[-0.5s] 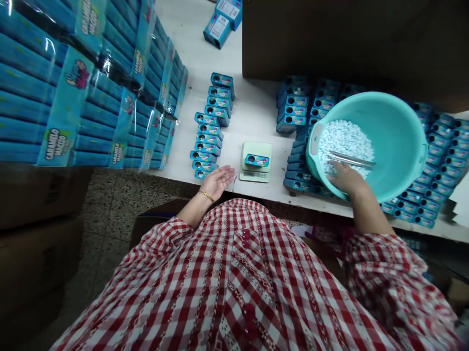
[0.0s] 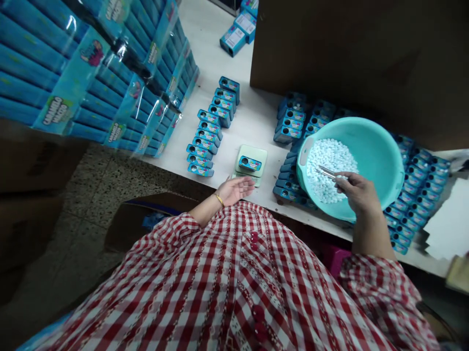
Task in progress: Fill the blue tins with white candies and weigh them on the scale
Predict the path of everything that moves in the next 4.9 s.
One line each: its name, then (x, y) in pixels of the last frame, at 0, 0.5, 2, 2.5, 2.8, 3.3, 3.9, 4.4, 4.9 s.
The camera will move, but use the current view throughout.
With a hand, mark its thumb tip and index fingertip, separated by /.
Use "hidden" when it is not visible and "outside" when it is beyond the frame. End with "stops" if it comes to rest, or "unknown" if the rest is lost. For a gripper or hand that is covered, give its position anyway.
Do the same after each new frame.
handful of white candies: hidden (235, 187) (219, 191) (222, 188) (224, 187) (227, 184) (214, 189) hidden hidden
left hand: (244, 179)/(251, 179) (242, 178)/(243, 178) (222, 182)/(227, 180) (226, 185)/(234, 185) (229, 186)/(232, 186) (227, 177)/(235, 178) (216, 186)/(218, 179) (220, 183)/(221, 179) (242, 162)/(245, 156)
right hand: (337, 177)/(335, 175) (240, 188)/(234, 188) (242, 178)/(235, 175) (228, 197)/(224, 195) (229, 197)/(225, 197) (245, 164)/(242, 162) (276, 159)/(273, 156) (254, 166)/(257, 154) (258, 167)/(257, 159)

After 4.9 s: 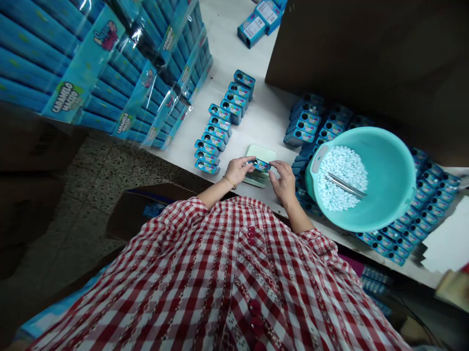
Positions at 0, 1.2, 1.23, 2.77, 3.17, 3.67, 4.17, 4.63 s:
blue candy tin: (261, 166) (262, 90) stops
blue candy tin: hidden (313, 96) (313, 96) (259, 160) stops
handful of white candies: hidden hidden hidden hidden hidden hidden (352, 181) (236, 192)
left hand: (252, 164)/(255, 157) (220, 175)/(219, 173) (220, 176)/(218, 174) (223, 174)/(238, 177) (223, 169)/(234, 171) (221, 173)/(230, 174) (236, 175)/(243, 178) (241, 181)/(243, 184)

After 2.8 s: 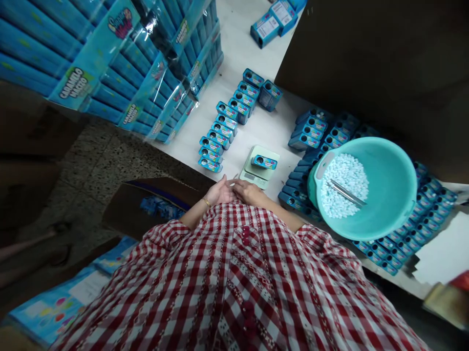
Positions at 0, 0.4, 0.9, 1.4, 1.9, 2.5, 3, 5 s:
blue candy tin: (265, 162) (265, 162) (265, 162) (265, 162) (265, 162) (266, 108) stops
blue candy tin: (304, 143) (304, 143) (304, 143) (304, 143) (304, 143) (304, 143) (304, 142) (263, 164)
teal plastic bucket of candies: (364, 188) (364, 188) (364, 188) (364, 188) (364, 188) (364, 188) (364, 188) (432, 225)
handful of white candies: hidden hidden hidden (354, 190) (238, 193) (222, 182) (225, 183) (238, 188)
left hand: (227, 174)/(241, 178) (226, 169)/(238, 172) (224, 173)/(233, 174) (239, 175)/(246, 179) (244, 182)/(246, 185) (224, 173)/(226, 174) (227, 174)/(230, 175) (244, 180)/(246, 183)
right hand: (235, 191)/(232, 192) (265, 163)/(261, 161) (320, 195)/(323, 183) (347, 185)/(347, 182) (259, 183)/(252, 177) (270, 116)/(273, 106) (304, 137)/(301, 137) (393, 230)/(390, 226)

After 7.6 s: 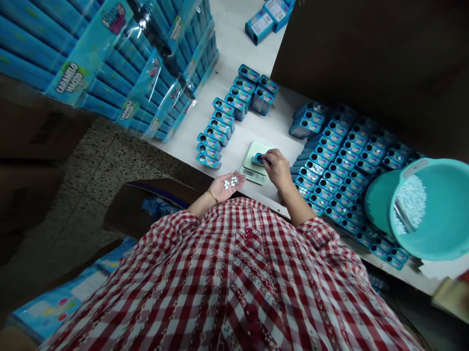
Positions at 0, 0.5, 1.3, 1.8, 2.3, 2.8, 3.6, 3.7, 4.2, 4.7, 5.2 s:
handful of white candies: (231, 182) (229, 181) (227, 191) (234, 180) (228, 193) (236, 180) hidden hidden hidden hidden hidden
left hand: (232, 174)/(240, 173) (230, 173)/(238, 170) (232, 181)/(235, 179) (238, 171)/(247, 169) (230, 177)/(244, 175) (238, 168)/(249, 168) (226, 173)/(243, 174) (229, 174)/(245, 174) (237, 175)/(245, 176) (232, 174)/(242, 173) (228, 174)/(238, 173)
right hand: (264, 160)/(259, 159) (262, 160)/(258, 157) (234, 191)/(229, 191) (260, 162)/(256, 159) (233, 191)/(228, 190) (258, 161)/(255, 158) (229, 193)/(225, 193) (231, 191)/(226, 191) (252, 173)/(247, 171) (267, 157)/(263, 156) (264, 158)/(261, 158)

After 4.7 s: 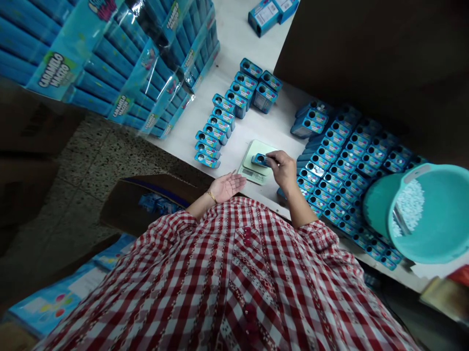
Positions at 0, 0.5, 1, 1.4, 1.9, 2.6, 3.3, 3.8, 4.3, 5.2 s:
blue candy tin: (262, 160) (262, 160) (262, 160) (262, 160) (261, 149) (258, 110) stops
blue candy tin: (309, 127) (309, 127) (309, 127) (309, 127) (309, 127) (309, 127) (311, 125) (259, 160) stops
left hand: (231, 174)/(242, 173) (227, 174)/(238, 173) (227, 174)/(238, 173) (231, 171)/(241, 171) (224, 171)/(226, 174) (221, 173)/(225, 174) (237, 175)/(239, 174) (230, 175)/(234, 172) (225, 178)/(237, 180) (235, 167)/(242, 170)
right hand: (268, 158)/(264, 157) (265, 159)/(262, 159) (270, 159)/(267, 157) (250, 171)/(245, 168) (263, 154)/(263, 144) (295, 157)/(291, 153) (308, 131)/(305, 127) (259, 165)/(255, 163) (229, 189)/(225, 188) (264, 168)/(271, 153)

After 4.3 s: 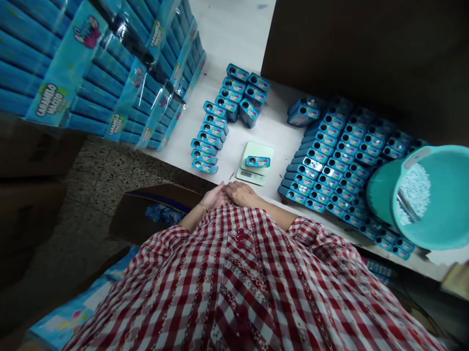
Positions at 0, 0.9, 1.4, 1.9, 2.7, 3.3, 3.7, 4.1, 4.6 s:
blue candy tin: (257, 162) (257, 162) (243, 165) (247, 168) (262, 161) stops
handful of white candies: hidden hidden hidden (234, 170) (228, 178) (222, 181) (224, 180) (230, 185) (228, 185)
left hand: (223, 183)/(236, 183) (233, 170)/(239, 173) (230, 159)/(238, 159) (236, 159)/(240, 159) (227, 169)/(232, 167) (223, 173)/(227, 171) (224, 172)/(230, 168) (234, 176)/(243, 171) (230, 177)/(237, 173)
right hand: (229, 192)/(225, 192) (260, 169)/(265, 153) (245, 176)/(234, 171) (250, 177)/(238, 168) (263, 167)/(268, 156) (292, 164)/(297, 152) (272, 171)/(277, 160) (235, 189)/(229, 183) (235, 189)/(230, 189)

